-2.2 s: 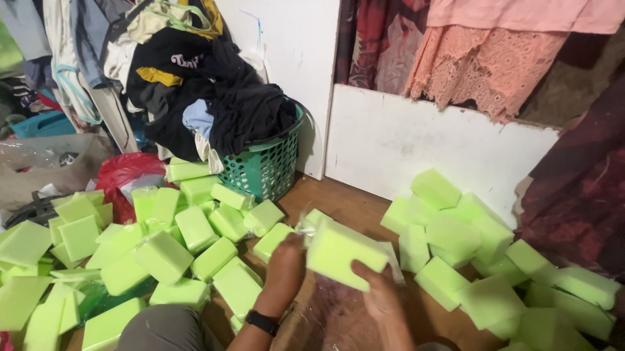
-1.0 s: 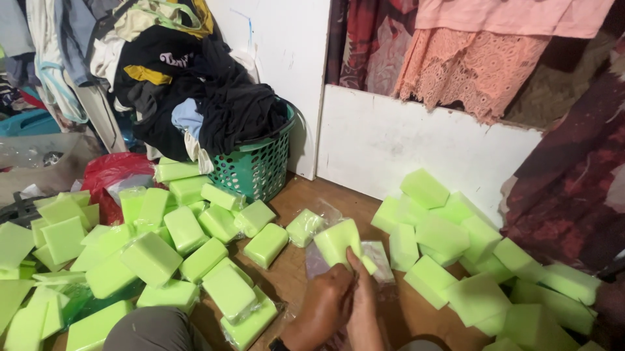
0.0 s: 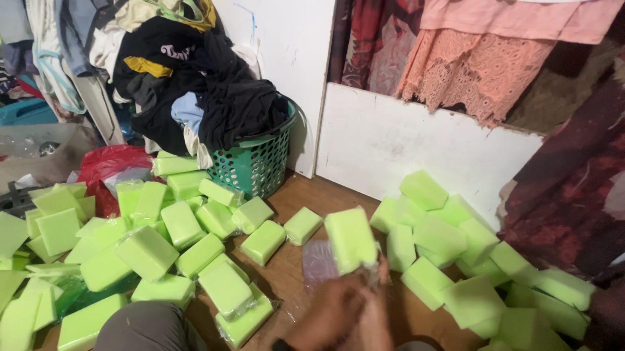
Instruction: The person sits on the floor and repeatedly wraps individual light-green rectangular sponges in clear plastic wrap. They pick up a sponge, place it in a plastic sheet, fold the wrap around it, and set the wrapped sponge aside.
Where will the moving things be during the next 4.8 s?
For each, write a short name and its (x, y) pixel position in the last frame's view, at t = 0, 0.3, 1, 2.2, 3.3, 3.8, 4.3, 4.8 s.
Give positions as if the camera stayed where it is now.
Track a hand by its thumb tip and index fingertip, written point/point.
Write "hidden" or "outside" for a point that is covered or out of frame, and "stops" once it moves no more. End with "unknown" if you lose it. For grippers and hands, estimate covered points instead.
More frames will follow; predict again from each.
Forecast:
light-green sponge: (351, 239) (321, 278) (315, 266) (352, 197) (334, 294) (324, 280) (327, 302) (325, 231)
clear plastic bag: (352, 244) (342, 283) (337, 263) (350, 210) (334, 286) (325, 274) (328, 295) (326, 236)
left hand: (363, 299)/(363, 298) (304, 255)/(304, 243) (302, 271)/(301, 250) (305, 238)/(306, 238) (299, 245)/(303, 245) (324, 260)/(325, 261) (327, 264)/(334, 259) (323, 250)/(322, 256)
right hand: (361, 278)/(362, 263) (379, 277)/(371, 268) (386, 261)/(386, 255) (368, 261)/(365, 250) (360, 258)/(358, 263) (329, 267)/(335, 266) (340, 243)/(340, 240) (325, 264)/(324, 250)

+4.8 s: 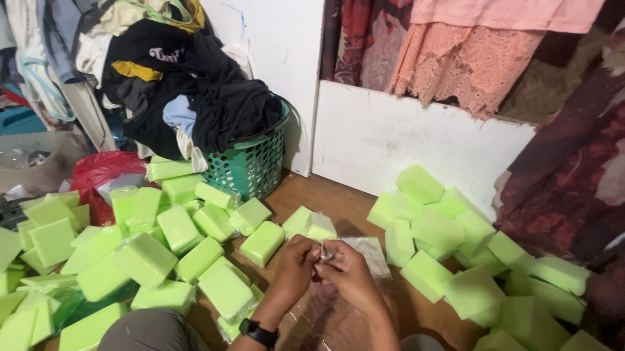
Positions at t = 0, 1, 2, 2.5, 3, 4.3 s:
light-green sponge: (320, 229) (331, 285) (313, 287) (278, 257) (207, 207) (207, 207)
clear plastic bag: (321, 234) (331, 280) (315, 282) (276, 253) (207, 207) (207, 207)
clear plastic bag: hidden hidden hidden hidden (319, 314) (347, 269)
left hand: (319, 248)/(318, 254) (328, 258)/(324, 255) (318, 251)/(321, 251) (259, 224)/(257, 221) (242, 223)/(232, 211) (306, 260)/(306, 267)
right hand: (321, 263)/(320, 248) (334, 254)/(335, 251) (327, 257)/(329, 252) (330, 256)/(332, 255) (331, 298)/(329, 293) (401, 253)/(416, 247)

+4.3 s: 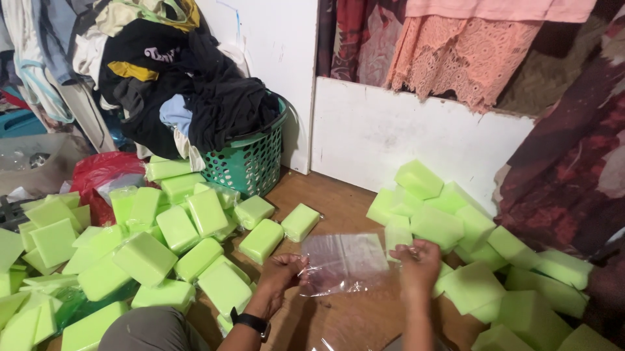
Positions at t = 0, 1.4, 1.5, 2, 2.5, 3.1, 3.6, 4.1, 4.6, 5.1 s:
light-green sponge: (398, 236) (394, 226) (388, 226) (314, 240) (310, 265) (329, 247) (330, 258) (347, 235) (341, 232) (350, 231)
clear plastic bag: (347, 265) (299, 240) (298, 240) (298, 225) (294, 221) (312, 218) (325, 227) (339, 213) (341, 230) (352, 237)
left hand: (305, 257)/(305, 264) (289, 253)/(280, 249) (291, 253)/(282, 249) (288, 252)/(282, 251) (277, 235)/(279, 227) (296, 243)/(306, 221) (319, 256)/(328, 237) (354, 276)/(351, 271) (350, 271)/(346, 263) (379, 306)/(378, 296)
right hand: (400, 248)/(415, 242) (386, 242)/(397, 234) (386, 238)/(398, 232) (320, 252)/(339, 221) (312, 271)/(320, 250) (322, 259)/(332, 239) (332, 262)/(330, 250) (358, 251)/(347, 253) (352, 266)/(352, 246) (369, 264)/(367, 251)

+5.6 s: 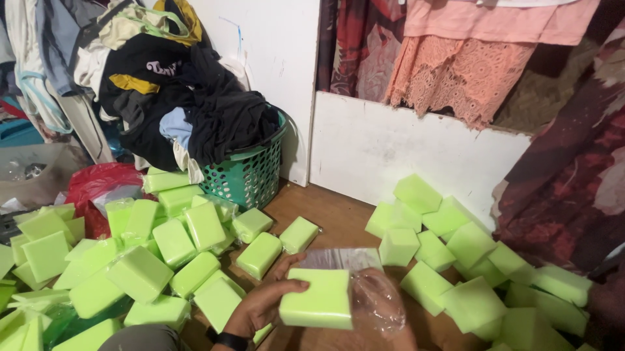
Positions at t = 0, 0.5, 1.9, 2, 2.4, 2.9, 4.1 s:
light-green sponge: (317, 298) (302, 279) (345, 194) (338, 259) (321, 314) (329, 311) (319, 322)
clear plastic bag: (342, 300) (328, 272) (343, 206) (337, 266) (323, 301) (329, 307) (321, 314)
left hand: (302, 280)/(303, 259) (293, 279)/(284, 250) (295, 232)/(296, 232) (296, 243)/(296, 243) (293, 263)/(297, 264) (297, 266)/(300, 269) (324, 283)/(324, 281)
right hand: (371, 282)/(369, 273) (392, 273)/(392, 271) (369, 254)/(368, 252) (365, 272)/(362, 269) (366, 281)/(361, 285) (367, 287)/(360, 290) (332, 268)/(332, 270)

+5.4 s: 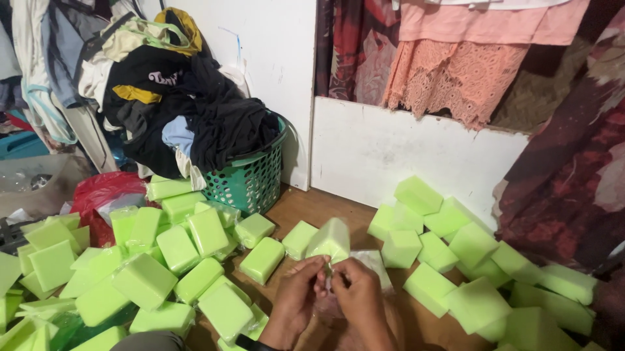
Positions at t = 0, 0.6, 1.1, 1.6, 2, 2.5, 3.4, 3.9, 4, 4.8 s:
light-green sponge: (329, 241) (317, 324) (322, 320) (320, 304) (291, 260) (255, 238) stops
clear plastic bag: (329, 245) (319, 318) (323, 313) (321, 299) (289, 258) (255, 238) stops
clear plastic bag: hidden hidden hidden hidden outside outside (349, 290) (346, 263) (332, 264) (288, 261)
left hand: (320, 263)/(329, 263) (335, 273)/(333, 269) (325, 269)/(323, 267) (322, 266)/(323, 267) (264, 239)/(269, 245) (276, 260)/(268, 245) (300, 286)/(302, 285) (313, 288)/(306, 285) (318, 291)/(306, 289) (280, 272)/(272, 253)
right hand: (335, 273)/(336, 270) (338, 269)/(340, 268) (333, 276)/(337, 268) (331, 272)/(337, 272) (350, 308)/(358, 305) (361, 341)/(364, 331) (391, 275)/(399, 269) (314, 284)/(316, 279) (322, 275)/(317, 278) (377, 252)/(403, 239)

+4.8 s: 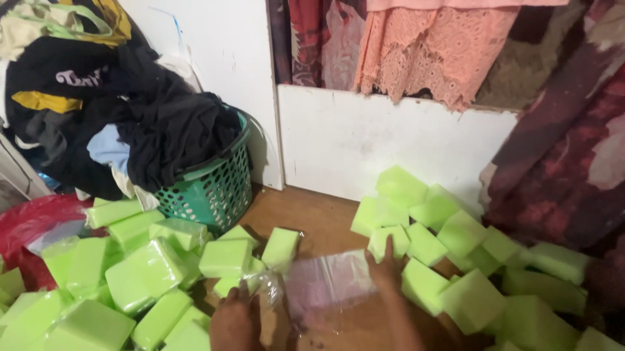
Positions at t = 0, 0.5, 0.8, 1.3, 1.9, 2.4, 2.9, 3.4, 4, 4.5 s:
light-green sponge: (389, 243) (390, 244) (335, 288) (319, 297) (304, 329) (300, 279) (310, 282) (312, 283) (334, 275) (286, 302)
clear plastic bag: (264, 288) (257, 286) (263, 274) (274, 285) (304, 303) (286, 282) (277, 285) (311, 296) (352, 301) (312, 304)
left hand: (256, 299)/(244, 278) (242, 300)/(236, 280) (249, 293)/(249, 281) (268, 303)/(272, 287) (288, 323)/(293, 310) (300, 322)/(308, 300) (314, 328)/(307, 331) outside/(351, 343) (293, 306)/(313, 312) (268, 307)/(268, 284)
right hand: (365, 251)/(391, 235) (409, 252)/(408, 252) (364, 289)/(350, 278) (329, 319)/(328, 291) (310, 341)/(302, 312) (315, 294)/(311, 289) (319, 298)/(315, 290) (337, 317)/(333, 298) (368, 294)/(359, 284) (355, 313)/(351, 300)

